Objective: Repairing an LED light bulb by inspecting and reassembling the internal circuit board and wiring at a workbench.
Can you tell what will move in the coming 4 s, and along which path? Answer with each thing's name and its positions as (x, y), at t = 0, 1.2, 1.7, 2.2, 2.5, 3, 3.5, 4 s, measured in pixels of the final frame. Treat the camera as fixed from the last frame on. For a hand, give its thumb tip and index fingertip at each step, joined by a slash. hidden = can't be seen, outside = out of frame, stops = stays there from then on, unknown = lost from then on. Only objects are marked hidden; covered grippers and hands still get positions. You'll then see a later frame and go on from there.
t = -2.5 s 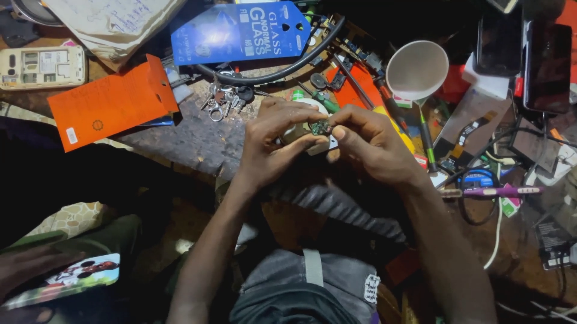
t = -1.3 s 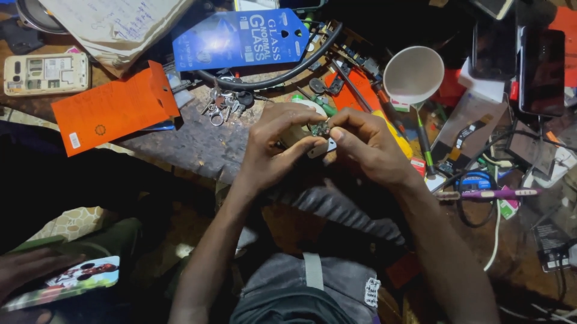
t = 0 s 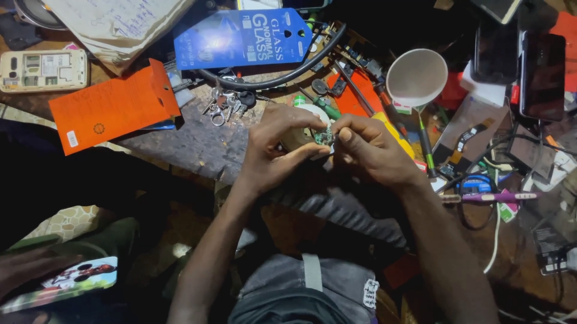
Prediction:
right hand: (341, 131)/(321, 140) (342, 126)/(328, 137) (342, 123)/(325, 136) (347, 125)/(327, 135) (351, 124)/(336, 122) (340, 131)/(327, 131) (341, 135)/(331, 133) (339, 136)/(328, 134)

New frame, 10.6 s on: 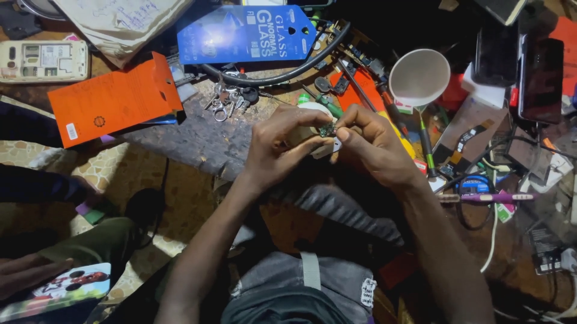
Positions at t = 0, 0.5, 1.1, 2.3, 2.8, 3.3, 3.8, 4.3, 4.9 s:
left hand: (328, 137)/(328, 118) (334, 137)/(329, 115) (329, 138)/(334, 115) (335, 138)/(337, 115) (329, 129)/(336, 119) (334, 124)/(335, 116) (330, 118)/(327, 121) (313, 109)/(318, 107) (307, 100)/(311, 94)
right hand: (335, 129)/(327, 130) (337, 126)/(328, 128) (334, 126)/(329, 128) (344, 125)/(333, 129) (332, 127)/(320, 136) (341, 121)/(333, 133) (327, 124)/(332, 139) (342, 120)/(343, 138) (337, 119)/(337, 115)

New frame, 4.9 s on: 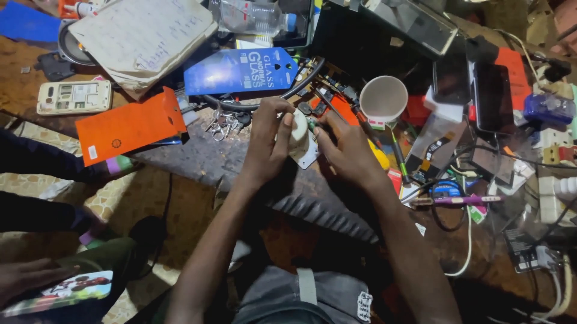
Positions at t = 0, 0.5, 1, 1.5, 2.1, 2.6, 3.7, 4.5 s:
left hand: (288, 116)/(292, 112) (262, 109)/(271, 115) (279, 114)/(281, 118) (292, 133)/(292, 140) (295, 121)/(292, 97) (293, 126)/(305, 110) (296, 128)/(302, 116) (293, 128)/(300, 115)
right hand: (315, 132)/(315, 129) (340, 108)/(343, 96) (321, 120)/(318, 107) (292, 142)/(293, 135) (312, 125)/(320, 122) (308, 127)/(310, 119) (307, 128)/(317, 120) (310, 129)/(315, 119)

